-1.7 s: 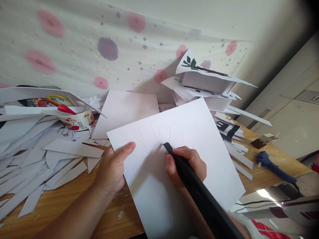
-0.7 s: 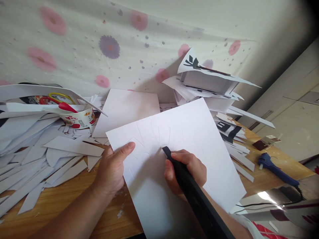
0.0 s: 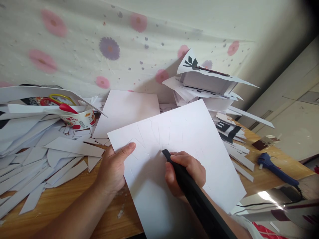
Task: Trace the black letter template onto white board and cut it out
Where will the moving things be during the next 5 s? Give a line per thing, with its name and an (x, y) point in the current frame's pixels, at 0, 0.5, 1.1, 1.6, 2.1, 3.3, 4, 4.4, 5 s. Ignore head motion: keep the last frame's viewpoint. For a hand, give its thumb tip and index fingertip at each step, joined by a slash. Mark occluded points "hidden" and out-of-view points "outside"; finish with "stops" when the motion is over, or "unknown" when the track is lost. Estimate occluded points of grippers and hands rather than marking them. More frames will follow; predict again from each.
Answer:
black utility knife: (196, 197) (229, 192) (236, 173) (234, 157) (231, 154) (233, 169) (236, 164) (234, 168) (236, 166)
left hand: (137, 140)/(132, 130) (139, 142)/(136, 131) (145, 147)/(144, 133) (145, 147)/(144, 133) (152, 157)/(151, 138) (145, 152)/(142, 133) stops
right hand: (169, 166)/(171, 162) (186, 160)/(193, 154) (192, 167)/(189, 157) (199, 159)/(193, 159) (207, 160)/(201, 149) (186, 157)/(192, 153) (194, 148)/(197, 153) (191, 156)/(195, 154) (195, 150)/(197, 154)

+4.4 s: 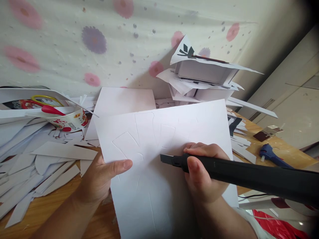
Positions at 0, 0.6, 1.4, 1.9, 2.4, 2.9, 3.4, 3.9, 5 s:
black utility knife: (236, 173) (239, 170) (246, 164) (249, 161) (245, 172) (240, 172) (242, 170) (244, 170) (250, 171)
right hand: (186, 159)/(191, 155) (190, 151)/(193, 156) (201, 146)/(202, 153) (202, 144)/(204, 152) (187, 157)/(192, 159) (184, 155)/(189, 158) (188, 150)/(192, 157) (192, 149)/(195, 156) (202, 151)/(202, 158)

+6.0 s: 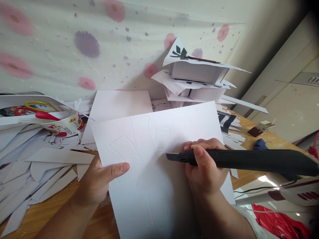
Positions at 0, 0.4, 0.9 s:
right hand: (195, 146)/(196, 153) (189, 146)/(190, 153) (195, 143)/(196, 151)

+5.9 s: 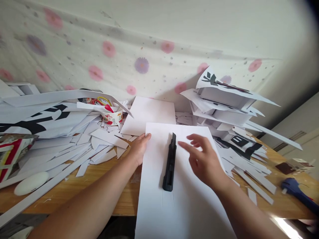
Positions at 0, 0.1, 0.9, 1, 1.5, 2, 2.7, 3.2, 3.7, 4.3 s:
white foam board with traced outlines: (180, 176) (183, 174) (183, 166) (184, 163) (185, 156) stops
black utility knife: (170, 164) (170, 166) (208, 155) (205, 157) (190, 158) (192, 162) (192, 156) (193, 158) (196, 154) (200, 154)
left hand: (153, 134)/(153, 135) (153, 133)/(153, 135) (153, 132)/(151, 142) (153, 132)/(150, 144) (153, 133)/(154, 142) (152, 134)/(156, 141) (154, 136)/(158, 131) stops
right hand: (190, 151)/(176, 144) (187, 151)/(170, 146) (187, 153)/(189, 148) (186, 155)/(187, 149) (176, 154)/(178, 147) (172, 163)/(176, 149) (173, 153)/(177, 146) (173, 152)/(177, 148) (177, 153)/(181, 145) (180, 155)/(186, 144)

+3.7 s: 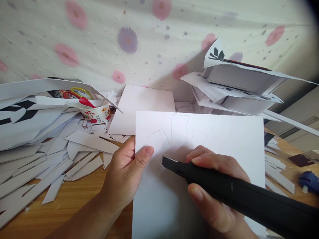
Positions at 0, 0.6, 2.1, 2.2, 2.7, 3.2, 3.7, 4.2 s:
white foam board with traced outlines: (199, 178) (199, 178) (199, 183) (199, 183) (200, 183) (200, 185) stops
black utility knife: (232, 192) (237, 188) (246, 200) (246, 201) (261, 196) (249, 209) (250, 209) (254, 210)
left hand: (151, 145)/(153, 131) (151, 146)/(152, 131) (151, 146)/(152, 132) (151, 146)/(153, 132) (151, 145)/(153, 133) (149, 143)/(153, 139) (145, 143)/(151, 139) (146, 142)/(152, 141)
right hand: (190, 184)/(197, 168) (193, 182)/(203, 161) (197, 189)/(206, 174) (199, 191)/(206, 177) (221, 197)/(220, 174) (195, 190)/(204, 177) (197, 192)/(205, 180) (196, 193)/(203, 180)

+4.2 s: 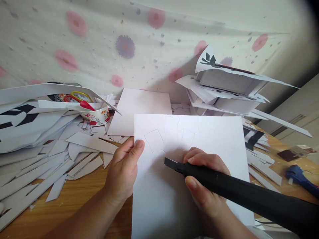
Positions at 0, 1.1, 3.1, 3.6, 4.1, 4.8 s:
black utility knife: (229, 189) (186, 205) (217, 198) (225, 194) (208, 202) (183, 215)
left hand: (144, 140)/(149, 139) (143, 139)/(150, 146) unknown
right hand: (186, 180)/(191, 169) (153, 194)/(161, 179) (185, 186)/(190, 174) (190, 181)/(195, 169) unknown

